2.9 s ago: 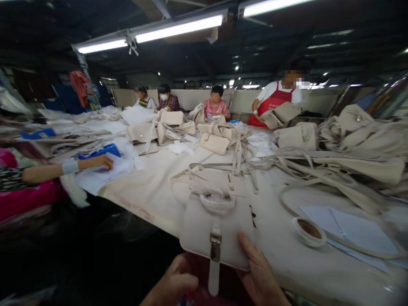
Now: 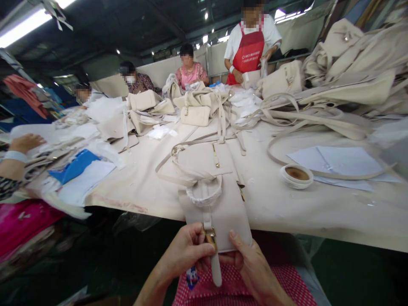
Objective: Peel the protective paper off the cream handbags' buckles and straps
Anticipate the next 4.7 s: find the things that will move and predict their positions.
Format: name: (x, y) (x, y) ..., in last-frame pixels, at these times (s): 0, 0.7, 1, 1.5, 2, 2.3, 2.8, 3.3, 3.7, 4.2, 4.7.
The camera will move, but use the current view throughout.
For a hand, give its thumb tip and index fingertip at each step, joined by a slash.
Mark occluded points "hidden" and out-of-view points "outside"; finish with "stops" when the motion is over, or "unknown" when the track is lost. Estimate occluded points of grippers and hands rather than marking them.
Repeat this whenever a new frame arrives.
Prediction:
left hand: (216, 250)/(202, 245) (219, 239)/(211, 235) (213, 241)/(204, 234) (212, 243)/(205, 245) (206, 238)/(207, 241) (201, 234)/(199, 241) (207, 236)/(207, 237) (199, 280)/(194, 290) (205, 250)/(209, 259) unknown
right hand: (230, 229)/(216, 228) (231, 227)/(220, 226) (230, 228)/(219, 226) (228, 232)/(217, 229) (222, 235)/(216, 235) (227, 229)/(217, 227) (221, 237)/(217, 237) (223, 229)/(214, 229) (222, 233)/(212, 233) (225, 229)/(215, 235) (258, 219)/(244, 216)

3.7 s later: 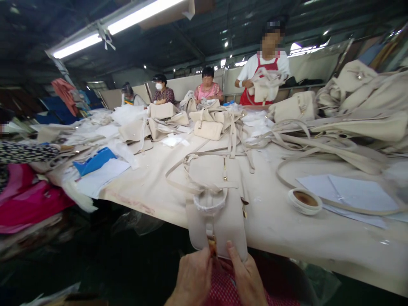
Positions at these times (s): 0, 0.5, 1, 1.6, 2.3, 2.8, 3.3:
right hand: (228, 241)/(217, 242) (230, 239)/(219, 245) (265, 235)/(251, 230) (247, 208)/(245, 203) (259, 198)/(255, 201) (263, 200)/(257, 204) (253, 209)/(251, 215)

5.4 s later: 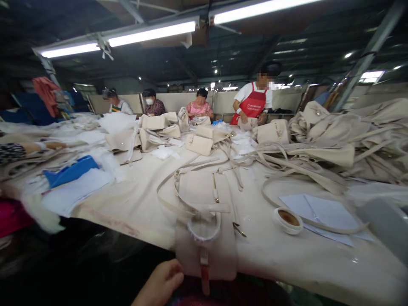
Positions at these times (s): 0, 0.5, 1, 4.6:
cream handbag with gold buckle: (205, 225) (205, 226) (207, 207) (216, 181)
left hand: (188, 276)/(186, 279) (191, 258)/(191, 257) (213, 147)/(214, 153) unknown

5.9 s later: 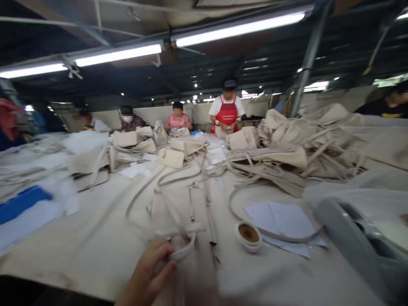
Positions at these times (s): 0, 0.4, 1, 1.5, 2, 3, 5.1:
cream handbag with gold buckle: (185, 245) (184, 245) (183, 244) (185, 247) (185, 248) (186, 249) (175, 219)
small white protective paper strip: hidden (174, 291) (171, 289) outside outside outside hidden
left hand: (173, 261)/(173, 262) (164, 275)/(169, 263) (163, 302)/outside outside outside outside unknown

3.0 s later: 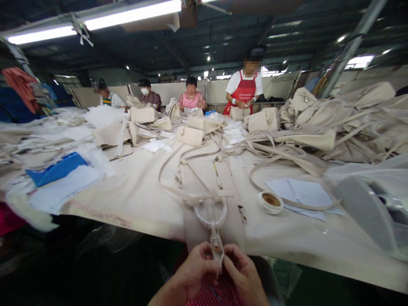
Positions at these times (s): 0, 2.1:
cream handbag with gold buckle: (210, 209) (199, 186)
right hand: (220, 255)/(218, 256) (314, 189)/(310, 191)

